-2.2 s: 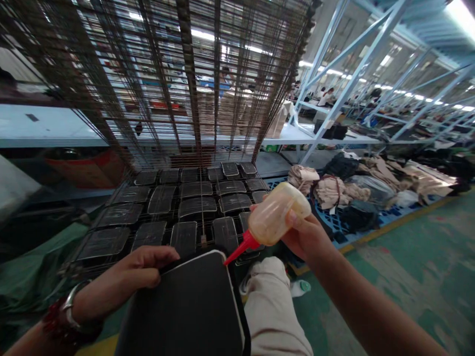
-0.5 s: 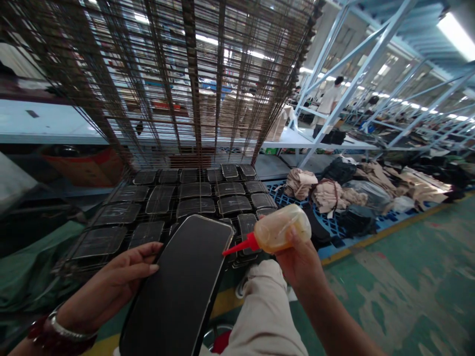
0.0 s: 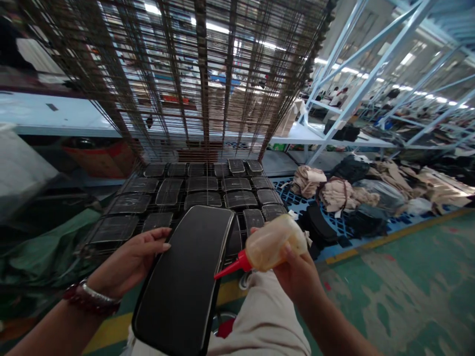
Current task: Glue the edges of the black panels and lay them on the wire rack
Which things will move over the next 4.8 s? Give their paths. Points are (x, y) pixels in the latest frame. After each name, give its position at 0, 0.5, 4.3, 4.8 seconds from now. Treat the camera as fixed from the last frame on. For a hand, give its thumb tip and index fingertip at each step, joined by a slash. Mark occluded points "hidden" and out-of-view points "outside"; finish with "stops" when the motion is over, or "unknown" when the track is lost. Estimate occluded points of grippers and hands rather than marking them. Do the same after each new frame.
glue bottle with red nozzle: (271, 244) (264, 262) (269, 234) (286, 213)
black rounded panel: (186, 275) (181, 261) (187, 262) (185, 268)
left hand: (176, 250)/(176, 234) (164, 242)/(163, 228) (170, 271)/(182, 238) unknown
right hand: (284, 242)/(271, 227) (278, 265)/(262, 238) (281, 223)/(262, 216) (303, 216)/(282, 195)

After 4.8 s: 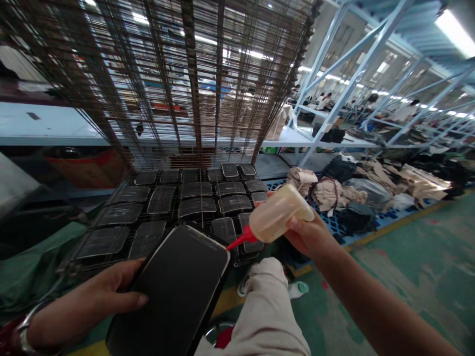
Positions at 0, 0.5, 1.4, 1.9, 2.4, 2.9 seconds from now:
glue bottle with red nozzle: (276, 216) (279, 215) (269, 237) (266, 265) (269, 266) (245, 228)
black rounded panel: (179, 278) (178, 284) (180, 289) (174, 294) (170, 281) (206, 293)
right hand: (291, 218)/(273, 199) (290, 212)/(279, 200) (281, 237)/(271, 220) (282, 273)/(262, 239) (283, 279)/(266, 243) (253, 226)/(249, 217)

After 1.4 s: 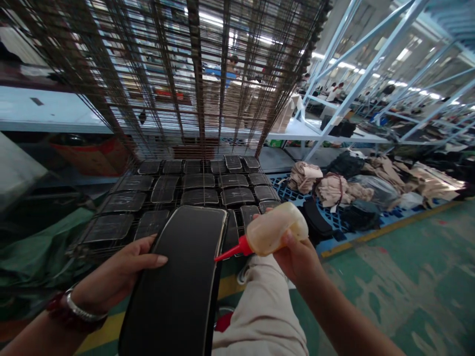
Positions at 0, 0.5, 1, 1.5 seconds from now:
glue bottle with red nozzle: (272, 230) (268, 258) (271, 259) (247, 220)
black rounded panel: (180, 277) (175, 281) (171, 268) (206, 282)
left hand: (175, 260)/(181, 245) (172, 253)/(179, 240) (158, 248)/(168, 239) (191, 259)/(195, 250)
right hand: (285, 231)/(275, 212) (286, 268)/(265, 231) (286, 273)/(269, 236) (255, 218)/(252, 209)

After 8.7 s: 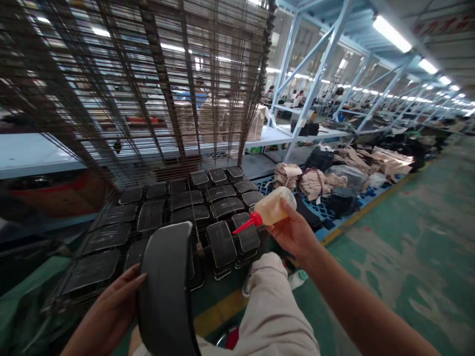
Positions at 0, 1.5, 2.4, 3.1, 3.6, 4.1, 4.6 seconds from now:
glue bottle with red nozzle: (272, 209) (251, 205) (255, 205) (258, 209) (265, 216) (268, 210) (264, 209)
black rounded panel: (166, 289) (185, 309) (192, 317) (190, 311) (186, 302) (183, 285) (185, 285)
left hand: (159, 272)/(159, 265) (178, 285)/(189, 279) (179, 295)/(195, 285) (178, 284)/(190, 275) (173, 273)/(180, 258) (172, 263)/(172, 252) (177, 266)/(173, 257)
right hand: (279, 199)/(275, 197) (261, 199)/(249, 194) (263, 200)/(252, 197) (266, 202)/(256, 201) (274, 207)/(262, 203) (277, 202)/(268, 202) (270, 202)/(266, 202)

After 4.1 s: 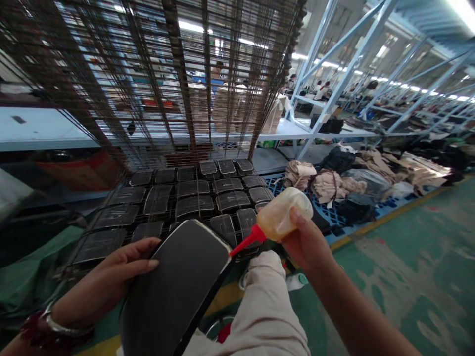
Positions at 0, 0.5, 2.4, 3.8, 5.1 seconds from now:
glue bottle with red nozzle: (281, 217) (274, 214) (264, 236) (256, 239) (236, 254)
black rounded panel: (177, 287) (175, 287) hidden (168, 272) (194, 235)
right hand: (293, 209)/(281, 207) (283, 207)/(278, 206) (272, 236)/(266, 215) (263, 244)/(261, 218) (248, 243)/(232, 239)

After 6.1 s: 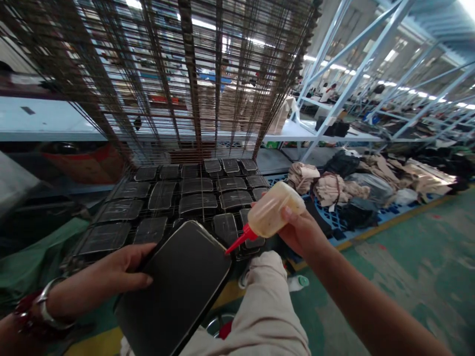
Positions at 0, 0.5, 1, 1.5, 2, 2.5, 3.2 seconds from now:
glue bottle with red nozzle: (272, 212) (278, 210) (269, 226) (262, 251) (263, 260) (250, 227) (256, 225)
black rounded panel: (177, 287) (180, 278) (178, 282) (174, 285) (169, 272) (198, 276) (201, 284)
left hand: (141, 273)/(171, 239) (160, 277)/(179, 248) (171, 263)/(182, 247) (172, 256)/(177, 244) (159, 249)/(162, 236) (184, 259)/(186, 248) (188, 261)/(190, 251)
right hand: (286, 208)/(270, 197) (288, 205)/(279, 199) (280, 222)/(272, 212) (274, 251)/(261, 231) (276, 263)/(261, 237) (259, 223)/(251, 220) (263, 227)/(256, 211)

